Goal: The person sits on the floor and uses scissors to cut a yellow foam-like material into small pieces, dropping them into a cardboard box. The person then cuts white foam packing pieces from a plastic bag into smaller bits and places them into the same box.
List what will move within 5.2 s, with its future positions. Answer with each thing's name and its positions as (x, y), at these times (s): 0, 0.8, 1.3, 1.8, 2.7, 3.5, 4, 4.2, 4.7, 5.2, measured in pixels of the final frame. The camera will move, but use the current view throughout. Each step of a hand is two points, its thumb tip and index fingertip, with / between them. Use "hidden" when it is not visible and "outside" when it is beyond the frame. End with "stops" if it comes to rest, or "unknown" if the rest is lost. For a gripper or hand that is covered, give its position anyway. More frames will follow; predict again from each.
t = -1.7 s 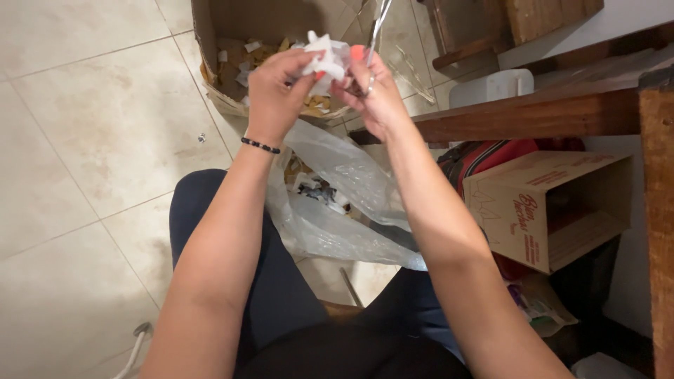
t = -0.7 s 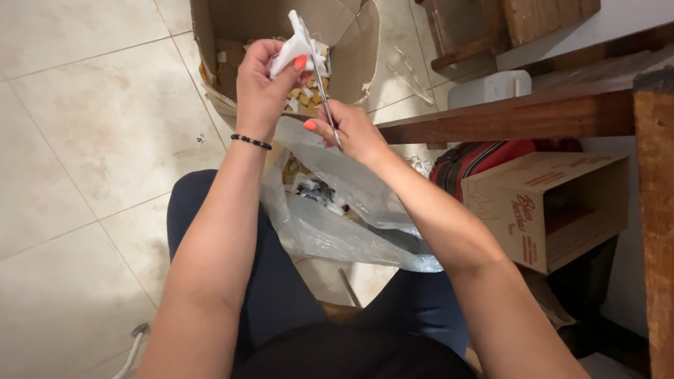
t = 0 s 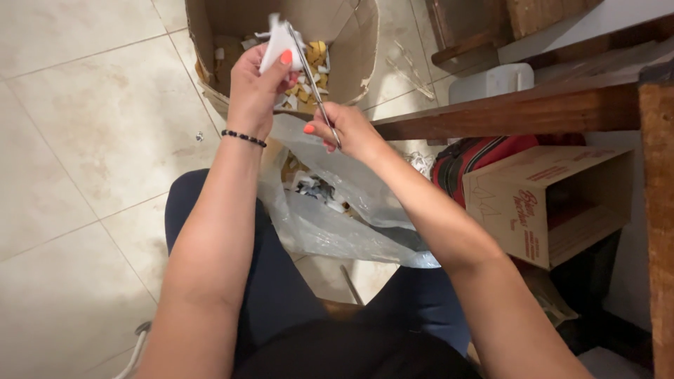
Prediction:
metal scissors: (316, 93) (336, 94) (326, 97) (327, 105) (327, 110) (419, 191) (395, 172) (417, 180) (421, 177) (368, 122)
translucent plastic bag: (342, 198) (342, 198) (342, 198) (342, 198) (342, 198) (346, 195) (319, 193) (325, 199) (337, 212) (337, 212)
crumpled white foam scrap: (280, 46) (298, 70) (302, 70) (295, 62) (286, 72) hidden hidden hidden hidden hidden
white foam rectangular pieces: hidden hidden hidden hidden hidden hidden hidden hidden (366, 198) (328, 66)
left hand: (292, 54)/(287, 52) (305, 75)/(297, 65) (307, 76)/(301, 72) (294, 68)/(282, 64) (280, 76)/(264, 71) (343, 256)/(339, 224) (332, 250)/(327, 251) (344, 236)/(345, 217) (373, 215)/(368, 202) (327, 71)/(315, 60)
right hand: (311, 124)/(327, 130) (332, 134)/(357, 128) (315, 138)/(336, 127) (323, 130)/(334, 137) (328, 135)/(331, 143) (389, 209)/(418, 187) (409, 193)/(417, 184) (422, 201)/(431, 197) (405, 206)/(429, 199) (352, 156)/(356, 149)

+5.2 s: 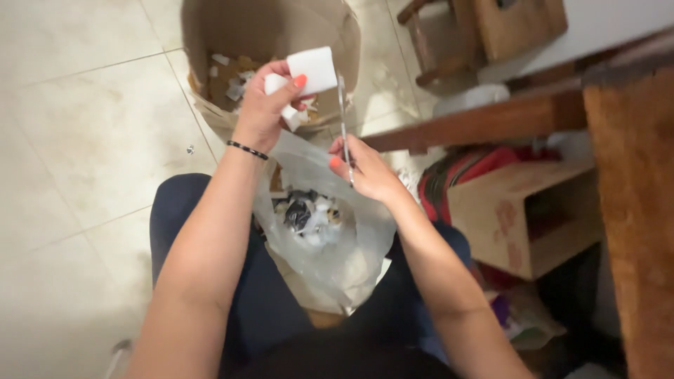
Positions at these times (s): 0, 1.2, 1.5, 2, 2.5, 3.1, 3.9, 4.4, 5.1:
metal scissors: (344, 128) (316, 118) (310, 104) (318, 110) (317, 117) (309, 109) (306, 105) (313, 121) (308, 117)
white foam rectangular pieces: (305, 76) (279, 72) (282, 83) (250, 74) (291, 91) (281, 83) (292, 79) (280, 69) (279, 77)
left hand: (304, 80)/(294, 71) (279, 71)/(273, 65) (287, 81)/(286, 75) (265, 55)/(255, 60) (286, 90)/(286, 75) (286, 72)/(282, 67) (289, 83)/(275, 73) (277, 75)/(261, 63) (270, 86)/(255, 73)
right hand: (329, 159)/(335, 155) (312, 147)/(327, 150) (304, 137)/(323, 138) (318, 141)/(328, 148) (302, 153)/(323, 142) (300, 143)/(323, 142) (294, 132)/(308, 139) (308, 146)/(315, 153) (306, 144)/(312, 151)

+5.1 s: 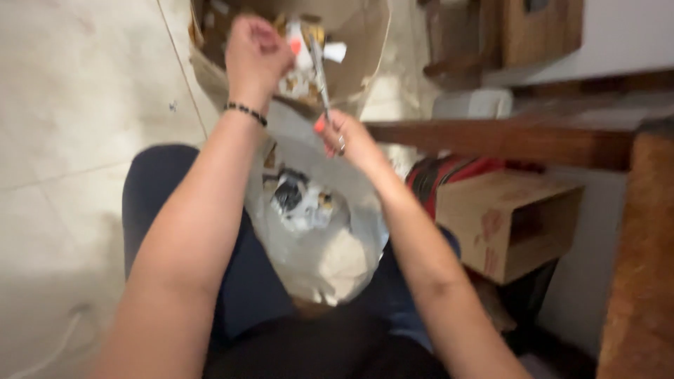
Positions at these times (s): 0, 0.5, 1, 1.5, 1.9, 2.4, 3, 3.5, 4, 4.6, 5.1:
metal scissors: (323, 95) (351, 188) (379, 174) (362, 182) (401, 187) (449, 194) (451, 183) (438, 174) (430, 189) (430, 10) outside
translucent plastic bag: (314, 208) (314, 208) (320, 196) (303, 198) (305, 195) (318, 184) (319, 169) (325, 201) (329, 232) (323, 213) (323, 213)
bunch of white foam and checkered scraps: hidden hidden hidden hidden hidden hidden hidden (332, 217) (334, 156) (310, 50) (300, 40)
left hand: (286, 53)/(272, 34) (319, 197)/(298, 200) (293, 199)/(291, 197) (282, 210)/(303, 204) (277, 220)/(267, 216) (305, 196)/(302, 189) (325, 206)/(330, 201) (325, 227)/(333, 214) (351, 165)/(334, 143) (334, 51)/(315, 29) (320, 47)/(309, 35)
right hand: (317, 124)/(321, 133) (359, 212)/(372, 191) (364, 197)/(389, 188) (349, 212)/(374, 192) (391, 205)/(404, 201) (409, 215)/(429, 212) (407, 207)/(427, 203) (410, 197)/(425, 196) (399, 222)/(415, 213) (363, 30)/(395, 37) (359, 6)/(384, 9)

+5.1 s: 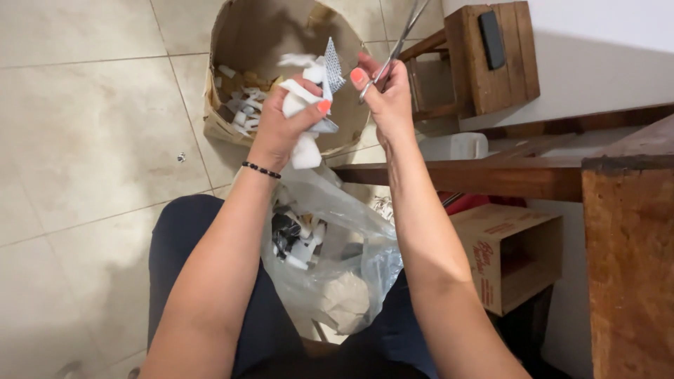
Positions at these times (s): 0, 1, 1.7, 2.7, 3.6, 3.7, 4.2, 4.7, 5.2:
metal scissors: (392, 58) (374, 90) (372, 105) (333, 143) (334, 144) (334, 146) (331, 138) (324, 148) (326, 138)
bunch of white foam and checkered scraps: (311, 100) (308, 108) (307, 110) (298, 121) (301, 129) (303, 133) (291, 128) (302, 124) (301, 122)
left hand: (327, 106)/(317, 96) (306, 98)/(307, 93) (314, 93)/(309, 96) (308, 112)/(297, 113) (311, 121)/(300, 116) (311, 130)/(303, 123) (302, 118)/(289, 114) (313, 107)/(308, 105) (305, 105)/(300, 104)
right hand: (357, 73)/(378, 74) (342, 93)/(365, 100) (362, 138)/(357, 135) (325, 164)/(332, 172) (327, 165)/(331, 174) (332, 164)/(331, 175) (326, 168)/(330, 175) (318, 170)/(315, 173) (310, 161)/(323, 172)

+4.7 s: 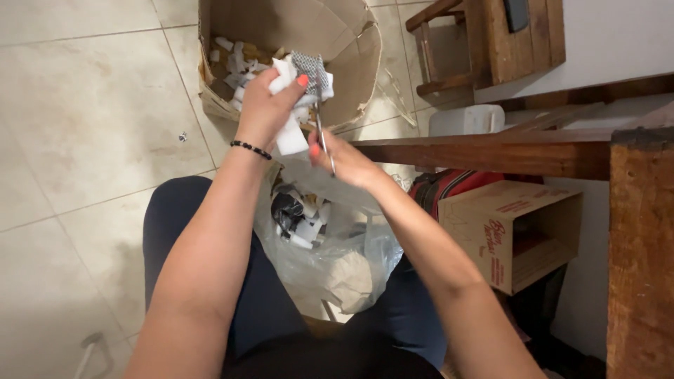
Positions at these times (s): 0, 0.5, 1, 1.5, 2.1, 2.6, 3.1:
metal scissors: (320, 124) (322, 114) (335, 135) (328, 127) (361, 91) (389, 61) (335, 127)
bunch of white foam and checkered scraps: (296, 99) (295, 97) (296, 114) (287, 108) (291, 96) (310, 104) (299, 106)
left hand: (306, 79)/(302, 77) (298, 78)/(294, 77) (320, 113)/(302, 96) (305, 98)/(283, 83) (328, 95)/(296, 76) (337, 94)/(324, 101) (315, 86)/(311, 89)
right hand: (313, 148)/(312, 152) (306, 138)/(321, 150) (333, 170)/(335, 157) (325, 158)/(335, 164) (337, 122)/(338, 117) (353, 76)/(352, 81) (326, 153)/(330, 156)

